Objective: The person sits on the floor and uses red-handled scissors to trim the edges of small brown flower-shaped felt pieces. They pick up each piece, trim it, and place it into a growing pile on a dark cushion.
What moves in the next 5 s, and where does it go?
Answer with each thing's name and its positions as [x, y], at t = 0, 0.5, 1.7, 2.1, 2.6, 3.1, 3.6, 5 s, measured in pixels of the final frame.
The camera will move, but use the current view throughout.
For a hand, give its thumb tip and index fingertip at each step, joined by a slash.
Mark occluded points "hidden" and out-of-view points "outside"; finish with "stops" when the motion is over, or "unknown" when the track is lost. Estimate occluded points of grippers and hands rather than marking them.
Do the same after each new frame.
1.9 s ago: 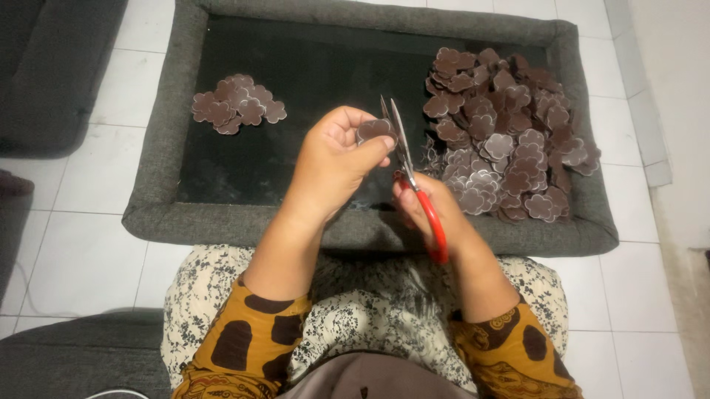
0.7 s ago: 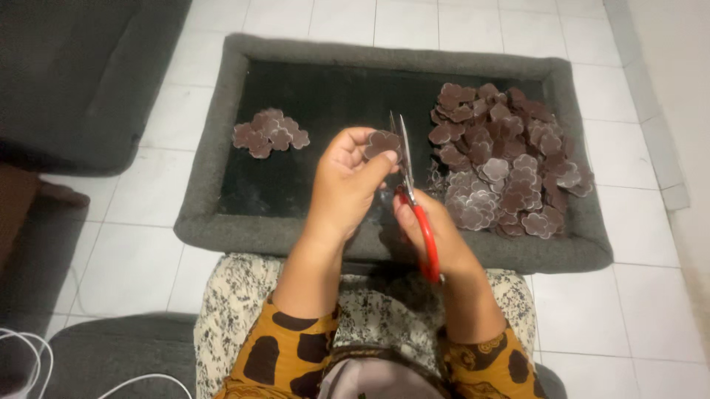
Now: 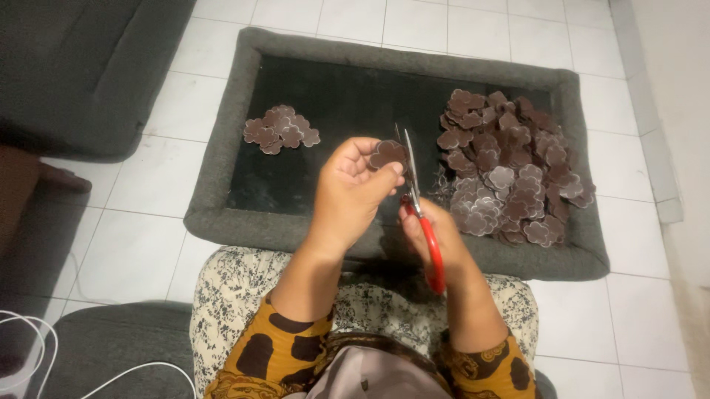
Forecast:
red-handled scissors: [417, 207] [405, 203] [405, 200] [406, 197] [404, 199] [405, 204] stops
brown flower-shaped felt piece: [387, 156] [376, 146] [386, 132] [385, 133] [382, 136] [380, 138] [388, 144] [390, 163]
left hand: [397, 166]/[390, 148] [381, 156]/[372, 138] [382, 147]/[367, 120] [385, 150]/[368, 121] [383, 151]/[361, 122] [378, 152]/[356, 123] [385, 157]/[375, 143] [389, 167]/[390, 166]
right hand: [406, 219]/[402, 224] [394, 215]/[392, 222] [391, 208]/[389, 215] [393, 208]/[389, 212] [396, 210]/[392, 221] [393, 214]/[390, 221] [394, 218]/[389, 217] [402, 220]/[390, 223]

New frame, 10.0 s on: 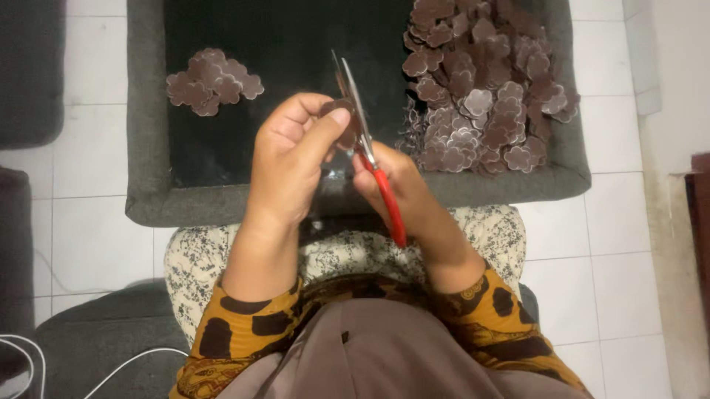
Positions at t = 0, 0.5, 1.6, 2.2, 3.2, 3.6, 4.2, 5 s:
red-handled scissors: [368, 155] [374, 150] [380, 144] [381, 150] [381, 149] [381, 150] [427, 118] [427, 119]
brown flower-shaped felt piece: [339, 120] [347, 115] [349, 113] [339, 118] [328, 110] [330, 112] [326, 96] [292, 80]
left hand: [341, 113]/[342, 110] [345, 110]/[350, 106] [349, 107]/[352, 107] [341, 113]/[342, 108] [340, 109]/[340, 108] [343, 111]/[342, 109] [329, 101]/[339, 95] [293, 90]/[295, 71]
right hand: [355, 174]/[362, 177] [362, 169]/[359, 170] [372, 158]/[367, 166] [373, 165]/[376, 176] [371, 165]/[378, 176] [374, 162]/[376, 175] [405, 137]/[414, 150] [401, 142]/[411, 147]

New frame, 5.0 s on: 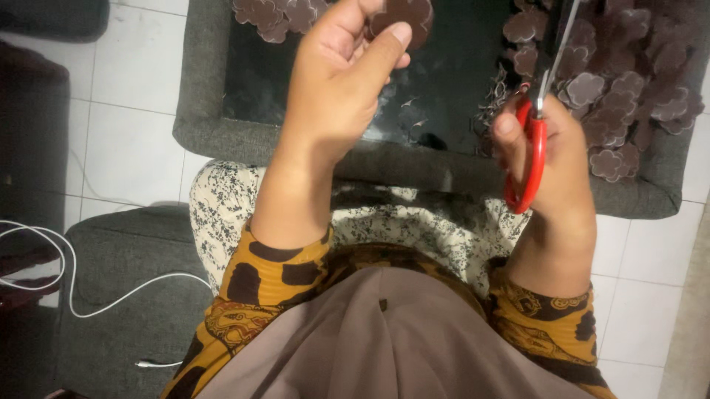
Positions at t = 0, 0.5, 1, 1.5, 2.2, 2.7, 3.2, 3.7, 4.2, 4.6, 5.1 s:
red-handled scissors: [539, 100] [547, 106] [527, 113] [476, 119] [448, 130] [450, 128] [444, 128] [449, 131] stops
brown flower-shaped felt piece: [402, 20] [402, 32] [457, 62] [445, 71] [433, 50] [433, 54] [432, 52] [430, 55] stops
left hand: [400, 32]/[407, 9] [400, 35]/[406, 33] [444, 74]/[449, 54] [433, 78]/[443, 64] [431, 62]/[428, 47] [434, 65]/[425, 56] [431, 63]/[421, 58] [431, 68]/[423, 60] [432, 65]/[424, 59] [433, 67]/[426, 59] [428, 69]/[420, 53]
right hand: [499, 121]/[505, 129] [511, 119]/[510, 132] [492, 131]/[494, 139] [463, 138]/[436, 138] [435, 148]/[418, 150] [443, 151]/[420, 153] [435, 145]/[420, 151] [441, 155]/[417, 153] [441, 153]/[419, 155] [439, 150]/[426, 155] [437, 154]/[432, 160]

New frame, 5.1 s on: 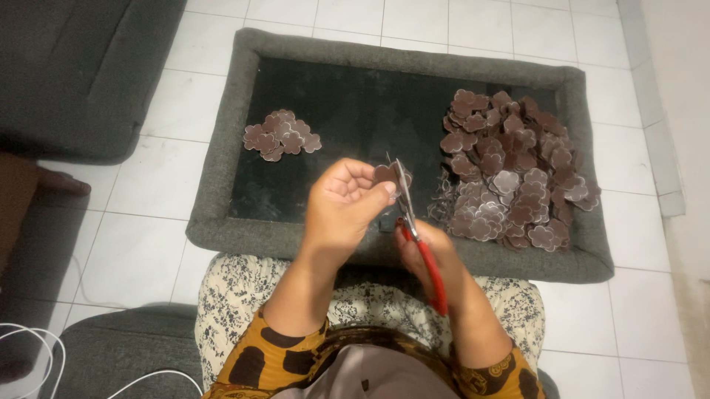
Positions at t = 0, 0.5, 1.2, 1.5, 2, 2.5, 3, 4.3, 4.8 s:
red-handled scissors: [412, 228] [412, 229] [420, 230] [422, 230] [423, 229] [422, 233] [419, 232] [417, 235] [426, 234]
brown flower-shaped felt piece: [392, 180] [396, 185] [403, 189] [405, 194] [402, 191] [402, 194] [398, 190] [396, 195] [414, 205]
left hand: [389, 186]/[382, 177] [396, 191]/[389, 180] [405, 197]/[406, 192] [408, 202]/[405, 203] [403, 196]/[407, 192] [403, 198]/[405, 194] [400, 195]/[403, 188] [395, 198]/[392, 188] [414, 211]/[416, 210]
right hand: [404, 245]/[402, 250] [402, 248]/[397, 247] [410, 237]/[393, 235] [415, 239]/[403, 246] [415, 244]/[398, 232] [411, 254]/[408, 249] [421, 253]/[402, 251] [413, 261]/[403, 252] [409, 237]/[404, 248]

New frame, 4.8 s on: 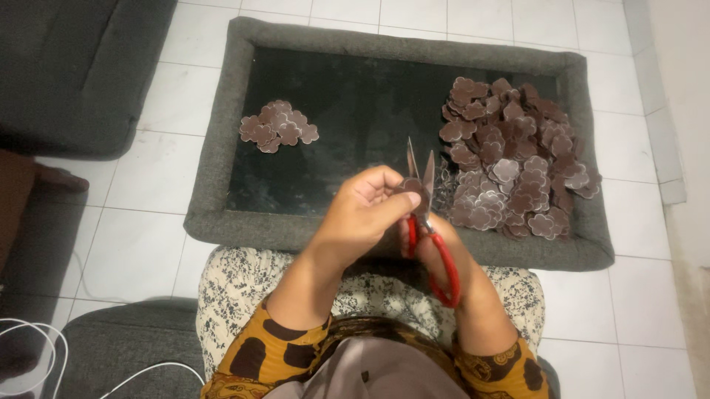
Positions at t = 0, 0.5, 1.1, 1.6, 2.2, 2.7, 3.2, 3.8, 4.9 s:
red-handled scissors: [425, 223] [424, 221] [424, 221] [425, 219] [423, 217] [421, 218] [416, 219] [414, 219] [409, 219]
brown flower-shaped felt piece: [412, 193] [408, 192] [412, 191] [410, 189] [403, 188] [400, 191] [389, 190] [382, 186] [383, 174]
left hand: [412, 198]/[414, 198] [411, 195]/[411, 195] [408, 188]/[412, 186] [406, 186]/[409, 184] [400, 185]/[403, 182] [402, 188]/[402, 182] [393, 186]/[392, 182] [390, 184]/[389, 179] [392, 180]/[387, 170]
right hand: [408, 225]/[403, 237] [414, 231]/[408, 235] [420, 238]/[403, 235] [415, 227]/[411, 237] [414, 230]/[416, 236] [420, 230]/[411, 242] [408, 236]/[411, 241] [408, 232]/[410, 244] [406, 243]/[392, 240]

